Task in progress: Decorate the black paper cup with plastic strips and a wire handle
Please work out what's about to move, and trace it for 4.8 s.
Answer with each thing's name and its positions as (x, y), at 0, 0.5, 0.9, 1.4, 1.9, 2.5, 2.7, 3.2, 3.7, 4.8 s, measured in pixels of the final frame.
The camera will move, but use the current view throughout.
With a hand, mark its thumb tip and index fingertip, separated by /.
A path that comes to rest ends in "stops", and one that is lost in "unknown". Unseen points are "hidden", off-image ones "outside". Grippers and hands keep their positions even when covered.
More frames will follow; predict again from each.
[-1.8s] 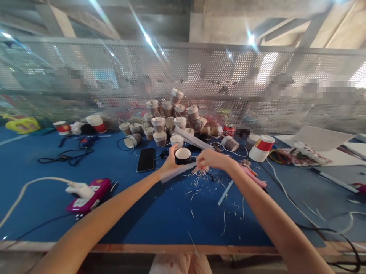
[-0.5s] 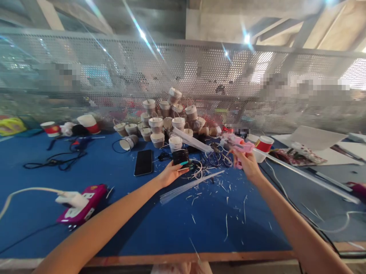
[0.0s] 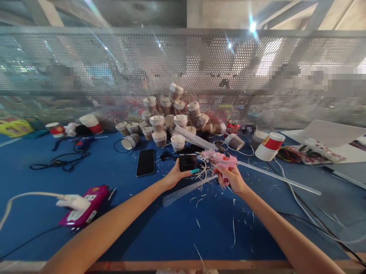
black paper cup: (188, 163) (183, 159) (181, 160) (184, 143) (185, 126) (194, 147) (198, 145) (188, 134) (184, 128) (185, 134)
pink hot glue gun: (222, 163) (223, 158) (250, 174) (257, 170) stops
blue-handled scissors: (221, 157) (221, 157) (221, 157) (221, 149) (235, 133) (234, 126) (238, 124) (234, 115) (207, 135) (204, 137)
bundle of whitish plastic strips: (196, 139) (196, 139) (196, 139) (196, 139) (212, 128) (200, 124) (200, 132) (202, 144) stops
white wire loops: (231, 159) (231, 159) (231, 159) (225, 149) (219, 139) (221, 146) (221, 149) (223, 149) hidden hidden
left hand: (194, 172)/(189, 159) (191, 170)/(179, 150) (183, 160)/(178, 148) (181, 139)/(179, 132) (186, 131)/(183, 114) (199, 149)/(193, 140) (202, 150)/(195, 139) (196, 141)/(188, 128) (193, 137)/(177, 122) (192, 139)/(179, 129)
right hand: (217, 165)/(215, 173) (222, 164)/(224, 166) (252, 167)/(262, 163) (217, 154)/(221, 151) (230, 134)/(228, 139) (228, 127)/(231, 128) (231, 125)/(233, 127) (232, 124)/(236, 123) (208, 137)/(213, 131) (206, 142)/(210, 134)

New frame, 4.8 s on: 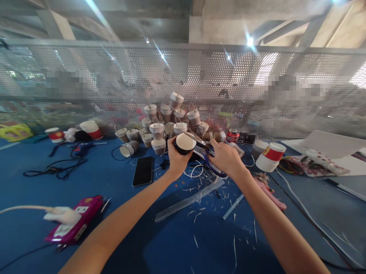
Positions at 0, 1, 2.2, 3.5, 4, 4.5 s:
blue-handled scissors: (204, 148) (205, 148) (216, 147) (221, 139) (221, 141) (206, 144)
left hand: (192, 149)/(179, 139) (194, 151)/(181, 139) (200, 156)/(187, 140) (193, 153)/(195, 144) (189, 148)/(191, 142) (195, 150)/(179, 136)
right hand: (206, 153)/(210, 144) (204, 151)/(211, 143) (211, 148)/(218, 141) (218, 142)/(222, 140) (216, 143)/(220, 143) (207, 150)/(215, 142)

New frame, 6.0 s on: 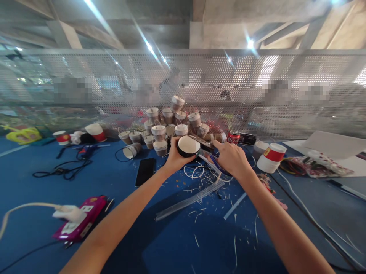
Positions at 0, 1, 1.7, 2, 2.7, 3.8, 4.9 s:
blue-handled scissors: (208, 148) (218, 141) (211, 149) (208, 151) (208, 153) (215, 148) (215, 145)
left hand: (196, 155)/(183, 139) (182, 152)/(193, 145) (180, 149)/(193, 147) (178, 149)/(192, 148) (177, 149)/(189, 150) (177, 150)/(189, 145) (197, 147)/(190, 139)
right hand: (207, 152)/(213, 145) (214, 144)/(222, 145) (209, 155)/(213, 150) (208, 156)/(212, 149) (206, 158)/(210, 150) (211, 152)/(216, 147) (214, 148)/(219, 146)

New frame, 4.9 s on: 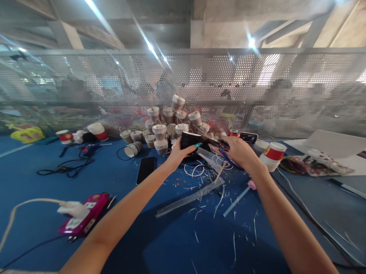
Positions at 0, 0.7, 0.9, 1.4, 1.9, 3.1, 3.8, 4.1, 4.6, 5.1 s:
black paper cup: (190, 144) (190, 145) (191, 143) (191, 143) (190, 141) (188, 142) (188, 142) (192, 143) (192, 145) (195, 149)
blue-handled scissors: (215, 144) (215, 145) (215, 143) (212, 149) (218, 143) (207, 149) (206, 149) (212, 145) (215, 145) (227, 139)
left hand: (197, 146)/(190, 137) (196, 144)/(187, 137) (199, 149)/(190, 138) (200, 154)/(185, 133) (193, 151)/(187, 134) (194, 150)/(183, 137) (194, 149)/(181, 137) (198, 153)/(185, 136) (198, 155)/(188, 136) (199, 161)/(194, 141)
right hand: (214, 146)/(219, 145) (215, 149)/(218, 145) (217, 148)/(219, 145) (211, 153)/(216, 149) (216, 147)/(221, 146) (204, 153)/(210, 145) (204, 152)/(212, 150) (210, 148)/(217, 141) (213, 148)/(218, 143) (226, 144)/(232, 145)

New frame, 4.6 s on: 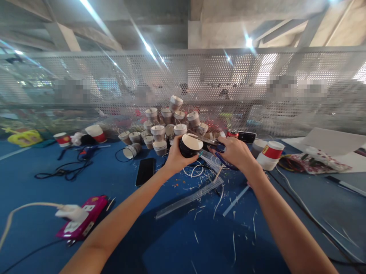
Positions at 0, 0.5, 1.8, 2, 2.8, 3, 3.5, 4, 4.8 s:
black paper cup: (190, 145) (194, 150) (194, 169) (194, 169) (191, 173) (190, 174) (192, 179) stops
pink hot glue gun: (251, 184) (251, 184) (251, 184) (248, 182) (236, 174) (233, 172) (222, 187) stops
blue-handled scissors: (213, 145) (225, 139) (224, 176) stops
left hand: (197, 155)/(186, 137) (197, 161)/(192, 142) (189, 207)/(187, 193) (194, 191)/(189, 173) (195, 180)/(190, 167) (195, 181)/(191, 167) (196, 185)/(196, 171) stops
right hand: (211, 148)/(216, 143) (224, 144)/(231, 144) unknown

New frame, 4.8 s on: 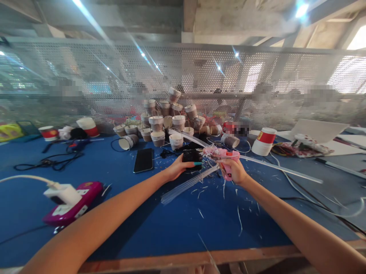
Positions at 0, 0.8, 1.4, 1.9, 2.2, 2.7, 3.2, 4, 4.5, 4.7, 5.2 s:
pink hot glue gun: (225, 158) (224, 161) (226, 155) (229, 151) (226, 158) (215, 174) (212, 176) stops
left hand: (197, 164)/(196, 154) (195, 166)/(190, 149) (187, 161)/(186, 136) (186, 145)/(181, 128) (204, 153)/(202, 136) (256, 232)/(270, 225) (248, 224)/(251, 221) (249, 215)/(244, 216) stops
right hand: (219, 160)/(218, 165) (217, 164)/(218, 168) (219, 156)/(216, 163) (224, 164)/(218, 157) (216, 162)/(216, 167) (217, 172)/(216, 173) (215, 174)/(214, 177) stops

